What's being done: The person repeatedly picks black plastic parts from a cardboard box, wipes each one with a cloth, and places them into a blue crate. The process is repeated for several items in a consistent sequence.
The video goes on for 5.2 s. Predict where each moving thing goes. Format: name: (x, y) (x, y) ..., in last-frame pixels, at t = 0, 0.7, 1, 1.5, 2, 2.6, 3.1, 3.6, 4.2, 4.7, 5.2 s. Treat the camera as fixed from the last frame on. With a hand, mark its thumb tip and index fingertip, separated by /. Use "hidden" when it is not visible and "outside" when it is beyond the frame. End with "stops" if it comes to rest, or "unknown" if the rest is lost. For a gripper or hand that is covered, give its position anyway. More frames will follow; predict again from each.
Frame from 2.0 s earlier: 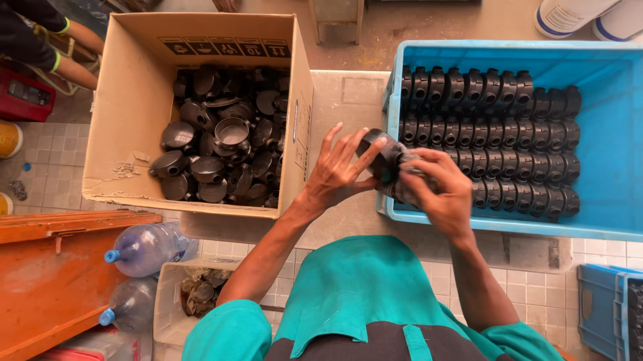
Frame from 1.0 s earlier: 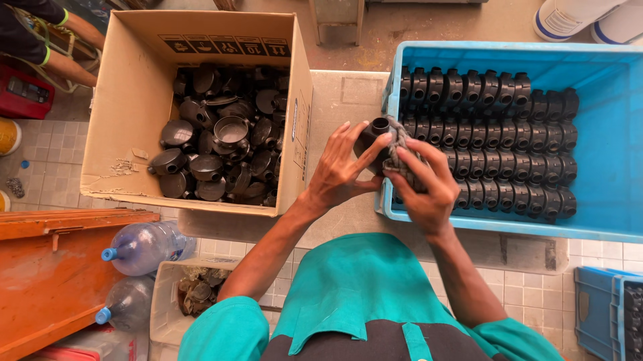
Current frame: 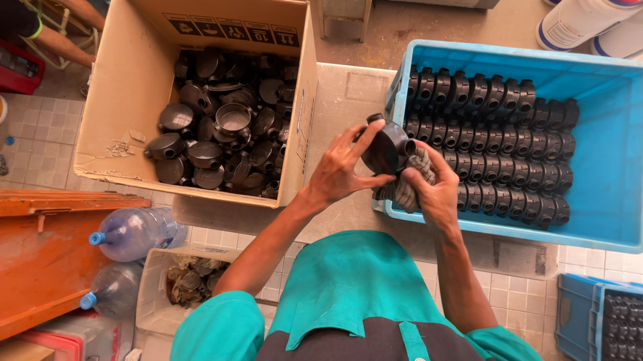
round black plastic part: (386, 146) (390, 161) (390, 151) (387, 144) (391, 139) (396, 143) (393, 143) (377, 157) (386, 144) (363, 138) (358, 147)
grey striped cloth: (412, 178) (410, 182) (417, 176) (399, 172) (401, 176) (408, 167) (411, 162) (407, 180) (400, 168) (395, 167) (386, 177)
left hand: (393, 177)/(382, 121) (379, 195)/(406, 151) (382, 164)/(404, 148) (381, 155)/(403, 143) (388, 151)/(409, 143) (393, 158)/(413, 147) (391, 155)/(408, 142) (370, 174)/(390, 143) (388, 171)/(378, 118) (367, 165)/(344, 117) (367, 182)/(344, 123)
right hand: (401, 168)/(415, 142) (393, 176)/(410, 152) (432, 148)/(436, 133) (397, 184)/(410, 155) (397, 172)/(416, 155) (409, 172)/(421, 155) (407, 165)/(416, 155) (391, 170)/(402, 154) (387, 177)/(397, 164) (391, 190)/(391, 164) (374, 201)/(393, 159)

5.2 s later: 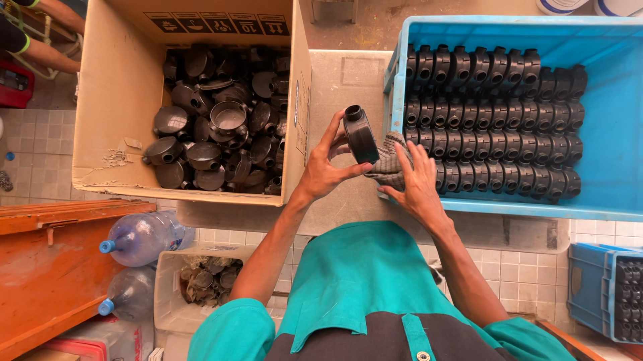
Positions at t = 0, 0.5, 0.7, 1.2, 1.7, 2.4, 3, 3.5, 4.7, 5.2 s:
round black plastic part: (360, 135) (375, 152) (395, 154) (526, 143) (583, 91) (554, 71) (553, 72) (547, 71) stops
round black plastic part: (228, 117) (228, 117) (228, 117) (228, 117) (228, 117) (228, 117) (228, 117) (228, 117) (228, 117) (253, 129)
grey striped cloth: (389, 162) (354, 165) stops
left hand: (371, 171)/(343, 111) (367, 173)/(362, 132) (381, 179)/(364, 126) (509, 177)/(524, 119) (553, 125)/(583, 82) (517, 94)/(535, 61) (513, 97)/(533, 62) (509, 118)/(532, 89) (270, 130)/(264, 92) (273, 134)/(268, 107)
right hand: (379, 189)/(396, 144) (370, 172)/(388, 136) (388, 172)/(410, 142) (500, 170)/(522, 129) (574, 108)/(584, 88) (535, 86)/(557, 66) (532, 89)/(562, 65) (532, 105)/(570, 84) (263, 132)/(256, 81) (282, 144)/(283, 109)

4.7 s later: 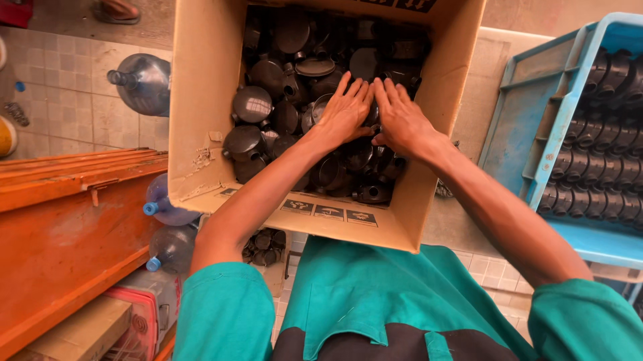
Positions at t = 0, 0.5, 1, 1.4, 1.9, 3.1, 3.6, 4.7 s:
round black plastic part: (327, 110) (336, 117) (372, 108) (452, 166) (494, 223) (484, 228) (565, 235) (603, 228)
grey striped cloth: (445, 183) (445, 183) (445, 183) (445, 183) (445, 183) (544, 191) (616, 228) (632, 222)
left hand: (371, 132)/(374, 86) (360, 127)/(362, 96) (363, 138)/(359, 84) (440, 215)/(446, 146) (487, 243)/(504, 207) (489, 243)/(477, 214) (567, 261)/(603, 218) (590, 240)/outside
right hand: (376, 144)/(379, 80) (368, 140)/(376, 98) (374, 143)/(392, 90) (446, 210)/(489, 145) (506, 255)/(538, 210) (539, 229)/(555, 227) (580, 262)/(625, 249) (642, 224)/outside

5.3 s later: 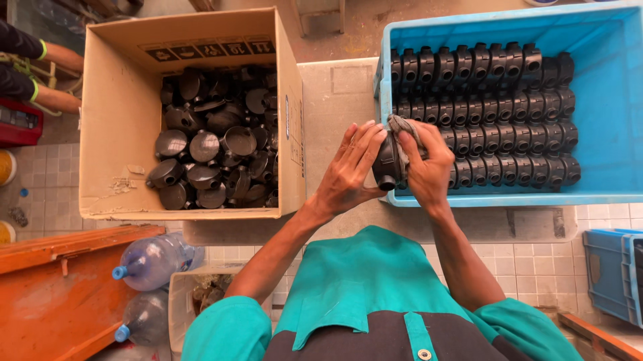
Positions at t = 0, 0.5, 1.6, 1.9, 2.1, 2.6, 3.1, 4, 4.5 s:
round black plastic part: (387, 161) (382, 151) (371, 154) (369, 153) (375, 150) (374, 149) (381, 145) (377, 154) (379, 151)
grey striped cloth: (405, 140) (400, 162) (407, 161) (397, 154) (393, 147) (388, 151) (392, 158) (406, 154) (408, 141)
left hand: (394, 178)/(387, 132) (387, 165)/(379, 119) (377, 183)/(373, 128) (384, 177)/(374, 124) (394, 177)/(377, 124) (394, 174)/(381, 124) (388, 166)/(392, 135) (390, 183)/(381, 132) (396, 182)/(379, 126)
right hand: (400, 133)/(403, 120) (377, 167)/(398, 135) (417, 142)/(422, 133) (380, 178)/(384, 154) (389, 154)/(396, 140) (384, 155)/(390, 142) (366, 173)/(397, 134) (385, 177)/(385, 167) (384, 159)/(387, 152)

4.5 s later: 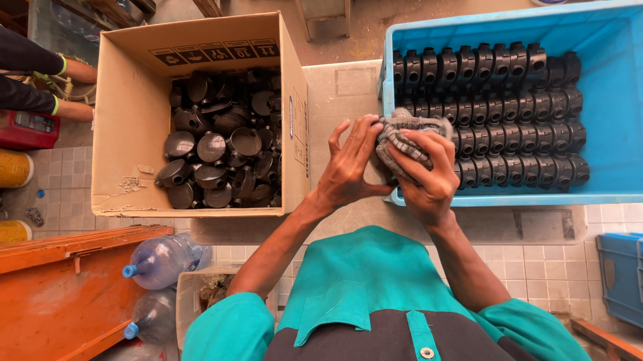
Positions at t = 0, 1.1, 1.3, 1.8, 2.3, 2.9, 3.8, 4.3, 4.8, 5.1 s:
round black plastic part: (382, 150) (378, 132) (383, 134) (388, 132) (381, 129) (379, 138) (387, 144) (390, 156) (380, 158) (382, 158)
grey striped cloth: (410, 140) (398, 161) (411, 147) (414, 151) (414, 147) (407, 152) (414, 167) (425, 177) (412, 179) (408, 187)
left hand: (398, 182)/(382, 125) (373, 152)/(377, 107) (375, 150)/(383, 112) (385, 145)/(390, 117) (386, 154)/(374, 104) (379, 162)/(384, 115) (391, 170)/(374, 118) (384, 183)/(383, 129) stops
right hand: (386, 156)/(389, 150) (386, 176)/(403, 137) (400, 164)/(398, 146) (393, 160)/(409, 138) (400, 158)/(406, 146) (392, 159)/(404, 139) (397, 169)/(410, 154) (410, 172)/(422, 154) (398, 182)/(402, 169) (399, 187)/(404, 175)

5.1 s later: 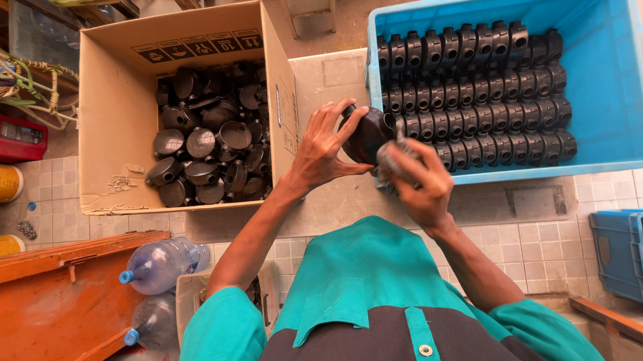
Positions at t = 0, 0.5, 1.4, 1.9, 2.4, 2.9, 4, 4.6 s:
round black plastic part: (368, 135) (377, 132) (373, 124) (380, 131) (372, 112) (374, 116) (367, 108) (335, 119)
grey striped cloth: (396, 162) (406, 166) (408, 147) (409, 154) (396, 142) (405, 138) (377, 163) (373, 147)
left hand: (376, 163)/(366, 108) (386, 166)/(364, 102) (373, 141)/(385, 108) (386, 166)/(383, 101) (372, 144)/(362, 83) (381, 134)/(376, 94) (371, 135)/(352, 78) (350, 146)/(316, 93)
right hand: (386, 163)/(391, 150) (380, 164)/(402, 130) (397, 130)/(403, 112) (386, 144)/(402, 119) (389, 147)/(393, 134) (397, 138)/(412, 119) (362, 162)/(395, 118) (361, 172)/(363, 142)

